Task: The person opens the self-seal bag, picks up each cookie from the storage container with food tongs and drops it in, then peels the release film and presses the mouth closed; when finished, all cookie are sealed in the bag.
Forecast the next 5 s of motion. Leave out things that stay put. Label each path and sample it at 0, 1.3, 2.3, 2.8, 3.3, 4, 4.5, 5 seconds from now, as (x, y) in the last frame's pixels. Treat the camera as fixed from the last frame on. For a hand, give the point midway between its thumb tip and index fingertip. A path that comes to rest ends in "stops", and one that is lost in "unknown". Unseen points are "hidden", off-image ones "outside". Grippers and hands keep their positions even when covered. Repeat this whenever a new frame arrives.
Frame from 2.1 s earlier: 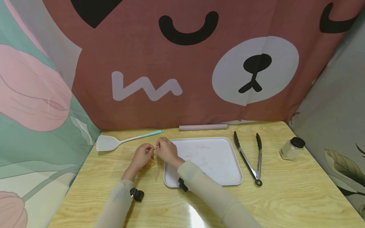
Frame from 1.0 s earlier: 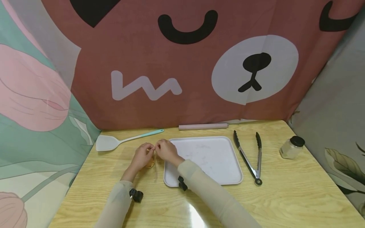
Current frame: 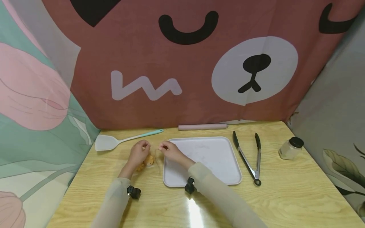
thin clear release film strip: (158, 150) (176, 169) (192, 177) (223, 162) (242, 162) (254, 177) (263, 188) (263, 188)
right hand: (160, 149) (186, 179) (206, 192) (234, 171) (251, 171) (257, 180) (266, 178) (255, 168)

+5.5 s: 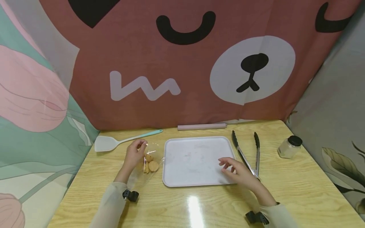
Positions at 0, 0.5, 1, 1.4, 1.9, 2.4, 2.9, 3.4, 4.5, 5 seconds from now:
clear self-seal bag of cookies: (150, 161) (152, 160) (163, 155) (177, 154) (187, 160) (188, 158) (195, 157) (200, 161) (193, 164) (193, 163)
left hand: (148, 143) (151, 138) (161, 135) (172, 134) (182, 140) (177, 140) (173, 141) (181, 148) (184, 150) (181, 148)
right hand: (221, 166) (201, 165) (195, 162) (200, 149) (202, 147) (207, 145) (209, 144) (209, 145) (213, 150) (213, 148)

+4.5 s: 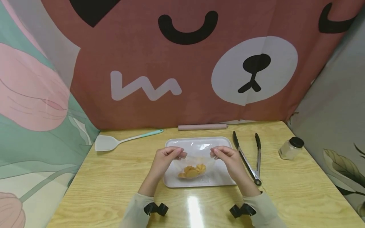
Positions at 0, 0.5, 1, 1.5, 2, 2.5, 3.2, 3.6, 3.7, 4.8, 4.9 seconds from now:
clear self-seal bag of cookies: (194, 165) (194, 164) (195, 165) (195, 167) (195, 168) (195, 168) (194, 168) (194, 167) (194, 167) (178, 168) (172, 171)
left hand: (185, 150) (182, 148) (182, 148) (181, 153) (181, 157) (184, 158) (179, 152) (184, 157) (184, 159) (159, 158) (151, 161)
right hand: (214, 151) (215, 149) (219, 151) (220, 157) (220, 158) (218, 159) (218, 154) (218, 155) (218, 155) (198, 155) (191, 158)

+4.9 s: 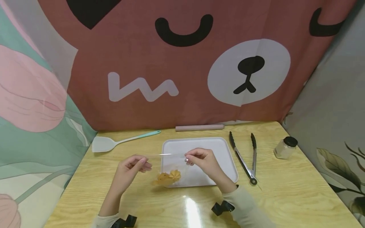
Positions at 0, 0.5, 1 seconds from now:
clear self-seal bag of cookies: (169, 170) (139, 177) (140, 170)
left hand: (148, 160) (120, 165) (127, 152)
right hand: (188, 157) (158, 161) (158, 150)

